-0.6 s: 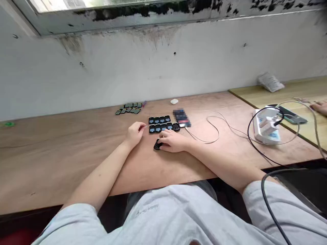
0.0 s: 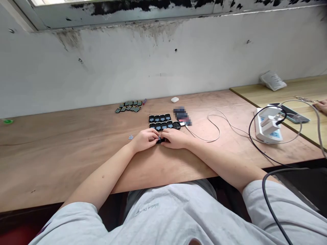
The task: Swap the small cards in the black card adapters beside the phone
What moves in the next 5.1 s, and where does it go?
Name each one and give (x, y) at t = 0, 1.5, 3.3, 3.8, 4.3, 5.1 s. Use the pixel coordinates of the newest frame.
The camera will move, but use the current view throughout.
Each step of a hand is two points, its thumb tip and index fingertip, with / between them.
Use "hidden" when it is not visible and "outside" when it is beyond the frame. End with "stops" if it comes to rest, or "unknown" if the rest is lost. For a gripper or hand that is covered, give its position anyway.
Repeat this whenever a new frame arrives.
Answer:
black card adapter: (160, 140) (162, 139) (156, 130) (142, 120) (141, 120) (149, 119)
left hand: (157, 139)/(159, 141) (158, 143)/(161, 143) (155, 135)/(156, 133) (143, 124)/(143, 122) (145, 124)/(144, 124) (151, 124)/(151, 123)

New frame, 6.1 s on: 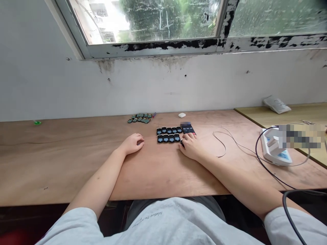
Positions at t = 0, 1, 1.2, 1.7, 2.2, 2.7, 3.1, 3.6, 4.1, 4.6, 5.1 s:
black card adapter: (182, 142) (168, 150) (168, 149) (168, 150) (169, 150) (169, 151) (169, 150) (170, 150) (170, 149) (163, 141) (152, 137)
small blue memory card: hidden (147, 137) (162, 140) hidden hidden hidden hidden hidden hidden hidden hidden
left hand: (143, 143)/(145, 142) (148, 136)/(147, 136) (161, 141)/(163, 141) (165, 148)/(168, 149) (166, 153)/(170, 151) (166, 152)/(171, 150) (166, 152)/(171, 150) (167, 153)/(172, 150) (168, 153)/(173, 153) (161, 143)/(162, 142) (154, 140)/(152, 140)
right hand: (179, 144)/(181, 144) (174, 155)/(170, 152) (176, 153)/(171, 152) (176, 153)/(171, 153) (175, 153)/(172, 153) (175, 153)/(172, 154) (176, 153)/(172, 154) (176, 153)/(173, 154) (177, 153)/(173, 154) (178, 150)/(171, 145) (178, 151)/(174, 150)

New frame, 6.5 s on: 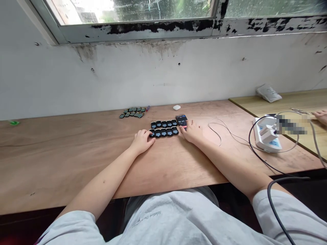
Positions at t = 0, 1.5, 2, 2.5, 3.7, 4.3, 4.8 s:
black card adapter: (175, 131) (175, 131) (175, 131) (175, 131) (175, 131) (175, 131) (182, 131)
black card adapter: (158, 133) (158, 133) (158, 133) (158, 133) (158, 133) (158, 133) (165, 133)
black card adapter: (163, 133) (163, 133) (163, 133) (163, 133) (163, 133) (163, 133) (171, 133)
black card adapter: (169, 132) (169, 132) (169, 132) (169, 132) (169, 132) (169, 132) (177, 133)
left hand: (154, 138)/(153, 135) (153, 138)/(153, 134) (154, 138)/(154, 134) (154, 138)/(154, 134) (153, 138)/(153, 132) (161, 138)/(153, 122) (164, 137)/(160, 123)
right hand: (180, 126)/(186, 123) (175, 125)/(184, 120) (176, 123)/(184, 120) (179, 120)/(184, 121) (184, 118)/(184, 121) stops

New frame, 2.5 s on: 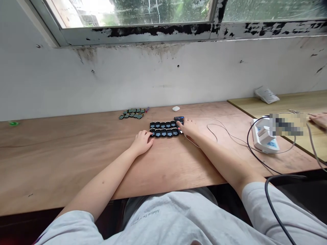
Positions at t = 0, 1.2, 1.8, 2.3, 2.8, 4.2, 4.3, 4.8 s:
left hand: (153, 139)/(153, 135) (152, 139)/(152, 133) (161, 139)/(153, 123) (163, 138)/(159, 125) (163, 137)/(160, 125) (141, 128)/(138, 133) stops
right hand: (178, 121)/(183, 122) (183, 120)/(183, 122) (182, 120)/(182, 121) (183, 118)/(182, 120) (171, 133)/(173, 133) (192, 121)/(193, 123) stops

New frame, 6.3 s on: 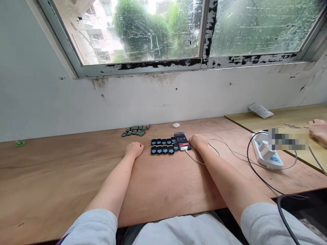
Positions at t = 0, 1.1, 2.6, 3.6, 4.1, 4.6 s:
right hand: (190, 138)/(193, 140) (192, 137)/(193, 140) (187, 129)/(182, 135) (187, 145)/(182, 138) (181, 143)/(179, 140) (170, 149)/(171, 143)

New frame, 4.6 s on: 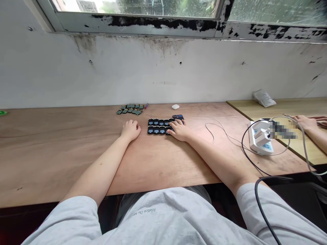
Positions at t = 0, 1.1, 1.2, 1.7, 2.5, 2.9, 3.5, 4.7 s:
black card adapter: (172, 121) (160, 144) (159, 147) (142, 129) (144, 122) (150, 122) stops
black card adapter: (174, 129) (174, 129) (174, 129) (174, 129) (174, 129) (174, 129) (173, 131) (152, 135)
left hand: (139, 127)/(138, 127) (161, 147)/(161, 147) (162, 150)/(159, 147) (140, 128)/(141, 130) (144, 121)/(143, 123) (149, 124)/(150, 122) (133, 128)/(134, 126) (153, 137)/(150, 133)
right hand: (167, 130)/(168, 125) (162, 150)/(161, 153) (163, 150)/(157, 151) (165, 143)/(161, 144) (165, 144)/(161, 146) (165, 143)/(162, 145) (168, 134)/(172, 137) (165, 144)/(162, 141)

